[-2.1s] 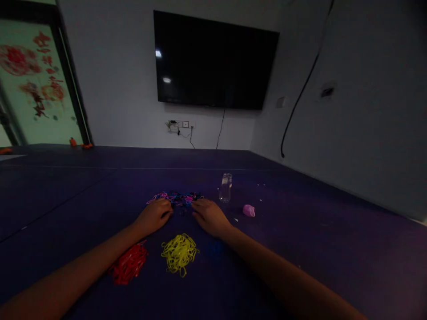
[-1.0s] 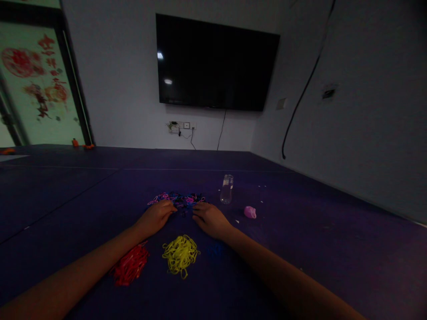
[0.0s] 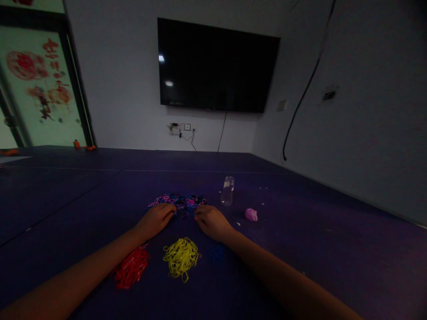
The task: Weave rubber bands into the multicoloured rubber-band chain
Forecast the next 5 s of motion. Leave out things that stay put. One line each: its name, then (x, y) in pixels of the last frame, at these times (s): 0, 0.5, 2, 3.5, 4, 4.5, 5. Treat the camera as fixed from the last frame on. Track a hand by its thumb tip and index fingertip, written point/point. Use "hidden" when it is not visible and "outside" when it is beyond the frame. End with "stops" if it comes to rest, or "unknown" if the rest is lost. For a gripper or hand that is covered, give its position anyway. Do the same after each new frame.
blue rubber band: hidden (187, 217) (183, 228) (209, 247) (208, 248) (204, 255) hidden
left hand: (172, 213)/(176, 214) (175, 214)/(174, 216) (182, 225)/(176, 229) (177, 214)/(178, 213) stops
right hand: (195, 219)/(194, 225) (192, 217)/(187, 221) (185, 227)/(182, 230) (209, 245)/(212, 247) (207, 250)/(203, 243) (205, 257)/(206, 253) (201, 276)/(196, 266)

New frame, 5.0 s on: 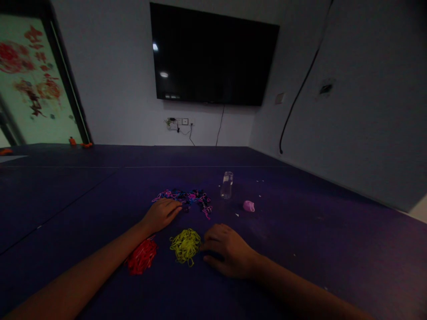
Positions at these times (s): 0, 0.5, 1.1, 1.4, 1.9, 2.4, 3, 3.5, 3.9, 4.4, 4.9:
left hand: (180, 209)/(183, 207) (181, 209)/(182, 208) (180, 210)/(183, 208) (180, 209)/(183, 209) (165, 201)/(166, 201) (160, 199)/(161, 198) (157, 197)/(157, 198) (172, 205)/(171, 208) (174, 208)/(173, 210) stops
right hand: (205, 262)/(200, 253) (205, 261)/(203, 258) (210, 255)/(213, 251) (212, 256)/(208, 253) (214, 253)/(210, 254) (218, 218)/(207, 217) (216, 198)/(208, 202) (207, 198)/(204, 205) (206, 203)/(206, 209) (207, 202)/(205, 208) (206, 203)/(203, 206)

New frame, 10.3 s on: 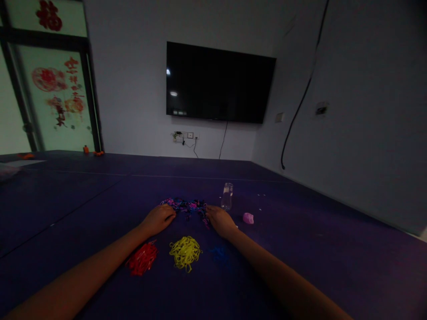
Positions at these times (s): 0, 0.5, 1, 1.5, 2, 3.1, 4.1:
right hand: (207, 215)/(202, 211) (205, 217)/(201, 219) (205, 218)/(202, 221) (204, 218)/(201, 222) (204, 218)/(201, 222) (205, 216)/(201, 217) (209, 219)/(201, 217)

